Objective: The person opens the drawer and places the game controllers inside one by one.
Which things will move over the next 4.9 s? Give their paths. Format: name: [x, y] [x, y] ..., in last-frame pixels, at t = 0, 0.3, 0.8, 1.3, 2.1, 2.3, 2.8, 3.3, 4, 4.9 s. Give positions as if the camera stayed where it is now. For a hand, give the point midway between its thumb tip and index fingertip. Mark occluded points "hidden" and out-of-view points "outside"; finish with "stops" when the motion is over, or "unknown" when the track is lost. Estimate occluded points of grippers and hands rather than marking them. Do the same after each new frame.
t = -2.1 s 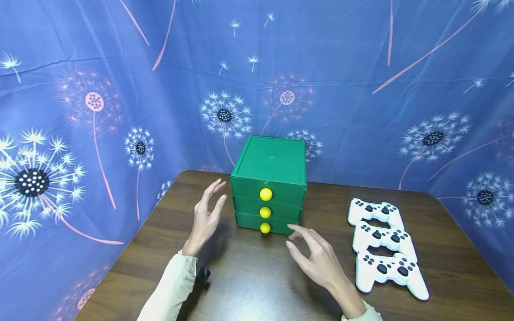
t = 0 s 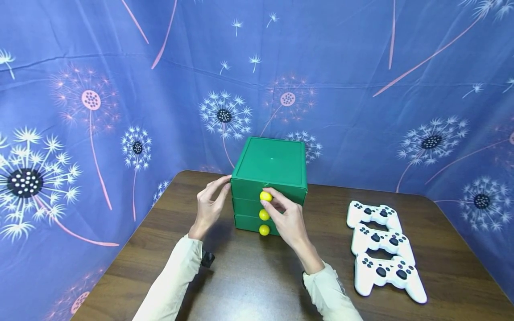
green drawer with yellow knob: [267, 192] [268, 192] [268, 195] [267, 200] [266, 206] [265, 208] [265, 213] [264, 217] [264, 220] [263, 222]
right hand: [266, 197] [266, 197] [265, 203] [264, 211] [263, 220] [262, 223] [261, 230] [261, 234] [261, 240] [260, 243]

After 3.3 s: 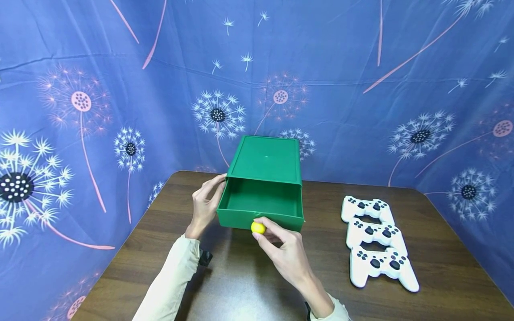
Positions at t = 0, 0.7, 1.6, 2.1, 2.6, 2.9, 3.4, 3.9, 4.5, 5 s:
right hand: [258, 231] [257, 237] [256, 239] [256, 239] [259, 242] [270, 248] [300, 257] [334, 247] [373, 232] [399, 226]

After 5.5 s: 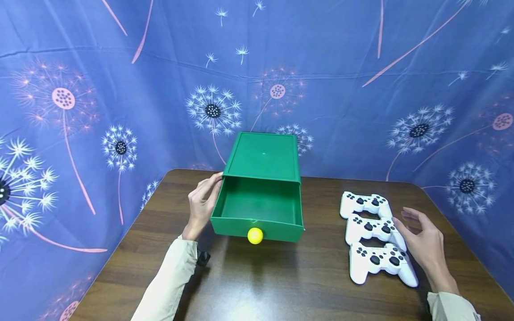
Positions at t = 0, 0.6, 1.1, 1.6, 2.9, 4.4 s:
right hand: [408, 214] [404, 211] [396, 209] [394, 209] stops

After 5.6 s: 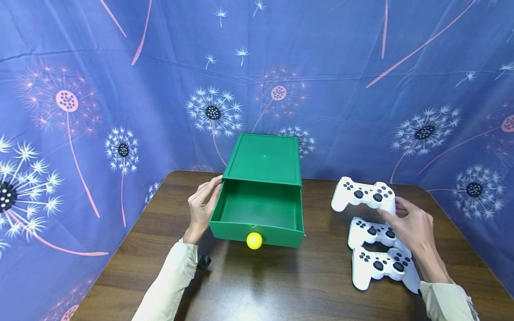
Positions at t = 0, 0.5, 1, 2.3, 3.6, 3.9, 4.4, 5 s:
white game controller: [365, 193] [360, 192] [340, 189] [283, 191] [265, 202] [264, 204] [261, 205] [259, 211]
right hand: [396, 205] [392, 204] [373, 200] [317, 198] [293, 211] [292, 210] [290, 213] [287, 215]

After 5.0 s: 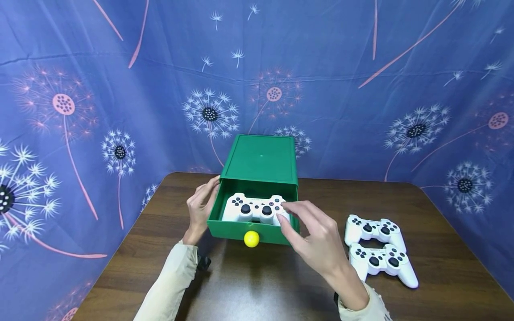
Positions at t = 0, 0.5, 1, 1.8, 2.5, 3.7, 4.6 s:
green drawer with yellow knob: [254, 225] [254, 225] [254, 225] [255, 214] [258, 200] [259, 192] [259, 191]
right hand: [284, 213] [261, 241] [251, 245] [253, 231] [256, 211] [258, 198] [270, 208]

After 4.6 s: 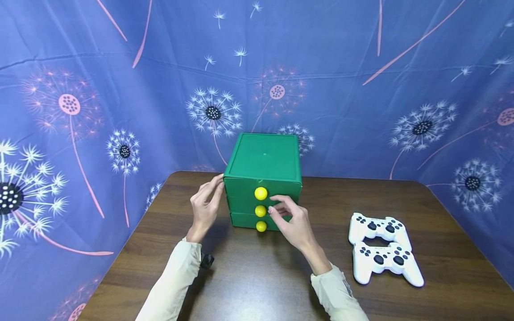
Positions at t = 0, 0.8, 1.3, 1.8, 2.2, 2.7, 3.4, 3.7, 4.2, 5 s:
green drawer with yellow knob: [262, 208] [263, 207] [263, 208] [262, 213] [261, 217] [261, 221] [260, 227] [259, 229] [259, 232] [258, 235]
right hand: [273, 206] [260, 215] [260, 215] [259, 222] [259, 229] [258, 235] [257, 243] [256, 247] [256, 250] [255, 254]

